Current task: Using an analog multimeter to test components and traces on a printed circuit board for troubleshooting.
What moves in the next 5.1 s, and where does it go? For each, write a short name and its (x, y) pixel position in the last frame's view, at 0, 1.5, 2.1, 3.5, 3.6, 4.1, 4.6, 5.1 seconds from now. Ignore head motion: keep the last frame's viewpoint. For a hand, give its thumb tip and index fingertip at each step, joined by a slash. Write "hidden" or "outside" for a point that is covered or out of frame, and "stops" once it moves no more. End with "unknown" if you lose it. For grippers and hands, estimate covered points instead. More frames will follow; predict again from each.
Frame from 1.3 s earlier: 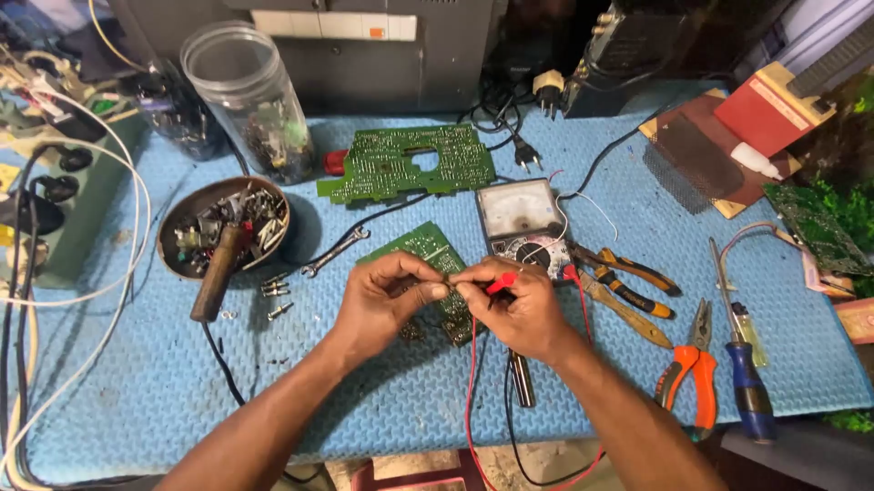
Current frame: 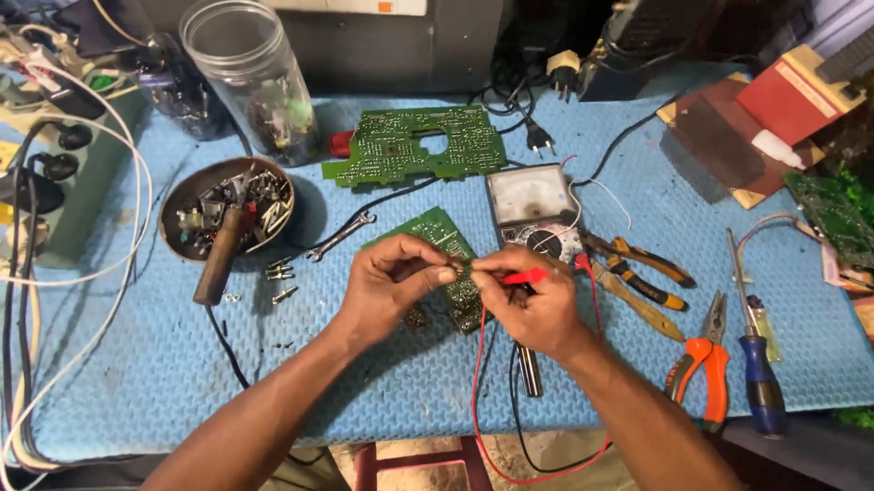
red multimeter probe: (522, 277) (518, 265) (509, 277) (516, 272) (516, 271) (504, 265) stops
black multimeter lead: (516, 420) (505, 416) (496, 418) (491, 406) stops
right hand: (476, 272)/(475, 265) (491, 289)/(485, 246) (463, 276)/(465, 265) (460, 266)/(469, 264) (460, 268)/(469, 266) (454, 268)/(461, 265) (457, 272)/(463, 266) (453, 272)/(459, 272)

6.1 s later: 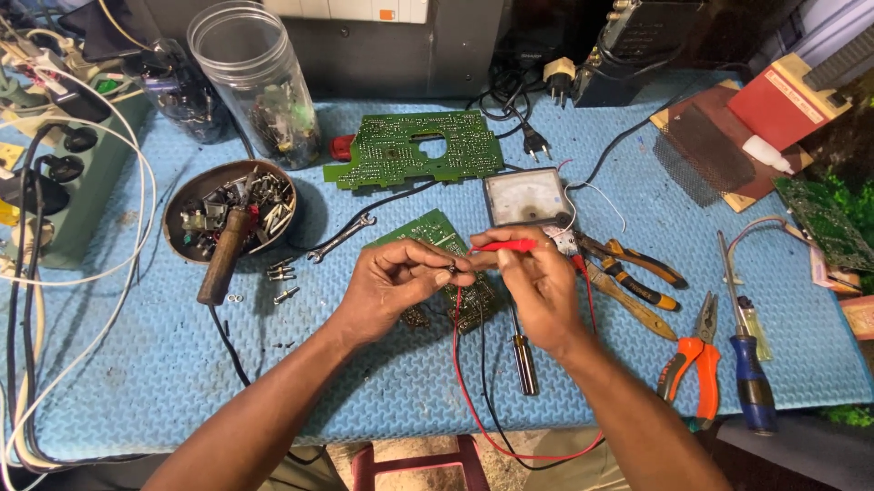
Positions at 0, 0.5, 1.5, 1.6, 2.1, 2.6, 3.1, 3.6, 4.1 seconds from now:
red multimeter probe: (508, 247) (480, 269) (517, 317) (516, 316) (507, 314) stops
small black electronic component: (452, 269) (455, 274) (461, 276) (460, 277) (459, 279) stops
right hand: (501, 256)/(490, 238) (483, 269)/(472, 252) (475, 287)/(480, 296) (476, 286)/(482, 295) (470, 281)/(472, 295) (465, 283)/(469, 296) (466, 285)/(471, 299) stops

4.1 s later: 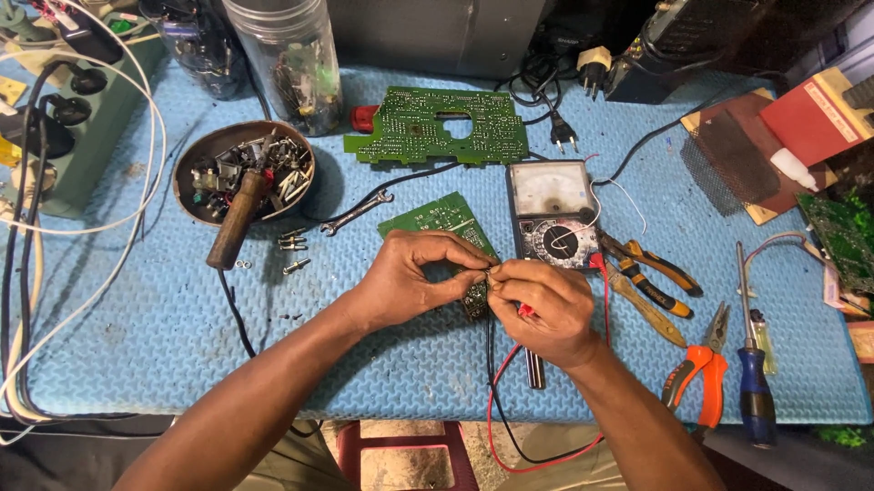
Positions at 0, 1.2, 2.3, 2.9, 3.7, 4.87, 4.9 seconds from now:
red multimeter probe: (527, 311) (563, 236) (545, 314) (537, 316) stops
black multimeter lead: (497, 398) (494, 417) (486, 421) stops
right hand: (491, 274)/(495, 293) (559, 254)/(565, 248) (544, 320)/(538, 301) (529, 318)/(527, 298) (529, 319)/(525, 300) (535, 325)/(524, 311) (535, 325)/(525, 311)

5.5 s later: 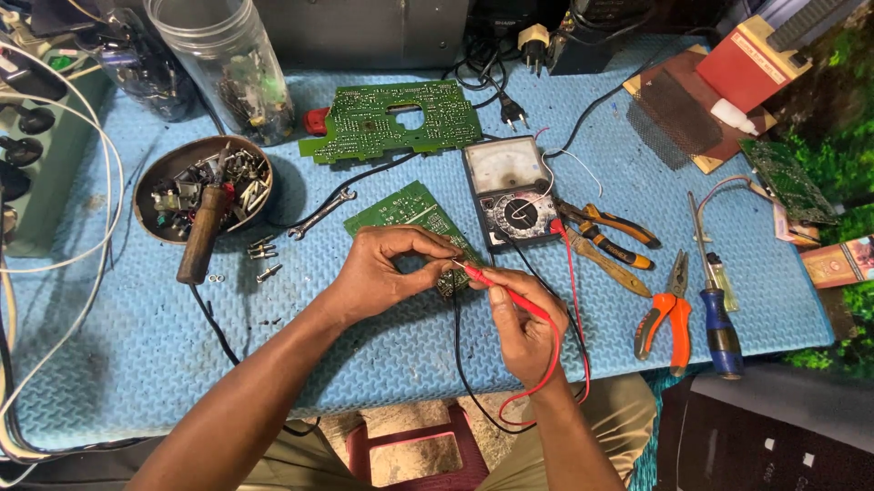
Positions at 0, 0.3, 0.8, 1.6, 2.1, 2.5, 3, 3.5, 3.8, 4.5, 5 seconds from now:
red multimeter probe: (500, 288) (500, 287) (500, 288) (500, 287) (501, 288) (501, 288) (500, 289) (500, 289) (500, 289) (509, 273) (506, 272)
right hand: (497, 290)/(486, 279) (497, 290)/(486, 279) (497, 290)/(487, 279) (497, 290)/(487, 279) (500, 291)/(487, 279) (500, 290)/(487, 276) (499, 290)/(486, 278) (498, 289)/(486, 277) (499, 290)/(486, 276) (494, 277)/(484, 263) (470, 281)/(479, 259)

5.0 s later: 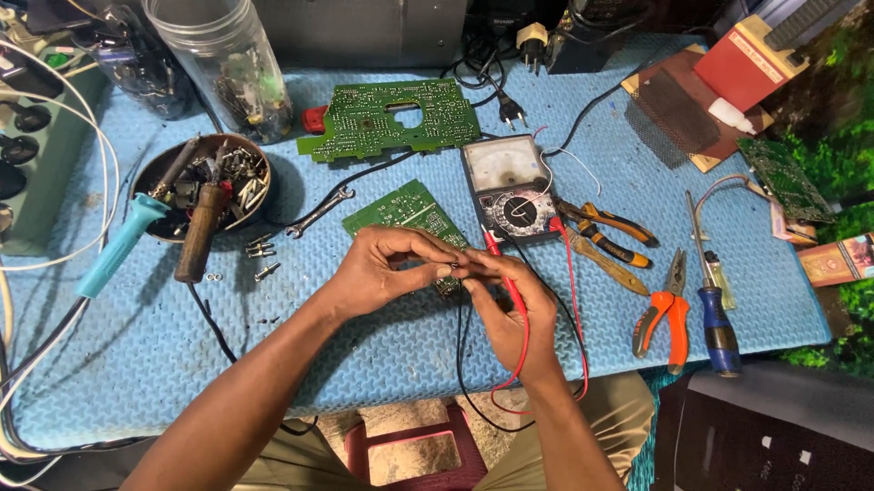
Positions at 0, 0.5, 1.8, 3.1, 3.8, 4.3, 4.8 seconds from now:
red multimeter probe: (504, 270) (500, 273) (503, 278) (492, 304) stops
right hand: (468, 279)/(477, 258) (471, 282)/(480, 266) (469, 285)/(478, 275) (476, 302)/(475, 292) stops

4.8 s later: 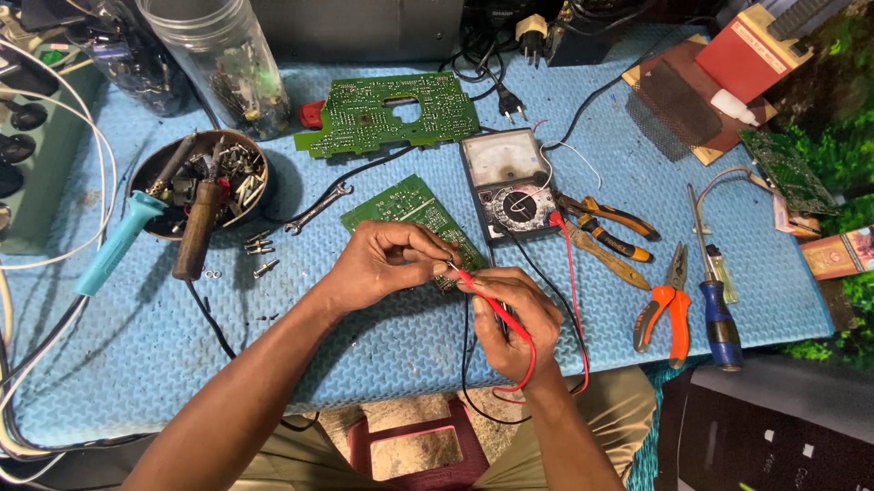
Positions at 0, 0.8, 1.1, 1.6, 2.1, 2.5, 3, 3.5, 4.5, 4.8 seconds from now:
red multimeter probe: (489, 301) (486, 302) (487, 302) (487, 302) (487, 303) (498, 300) (502, 274) stops
right hand: (474, 298)/(473, 289) (472, 301)/(470, 289) (474, 300)/(470, 289) (474, 300)/(470, 289) (474, 300)/(470, 289) (483, 299)/(477, 289) (466, 279)/(476, 261) (469, 279)/(474, 270) stops

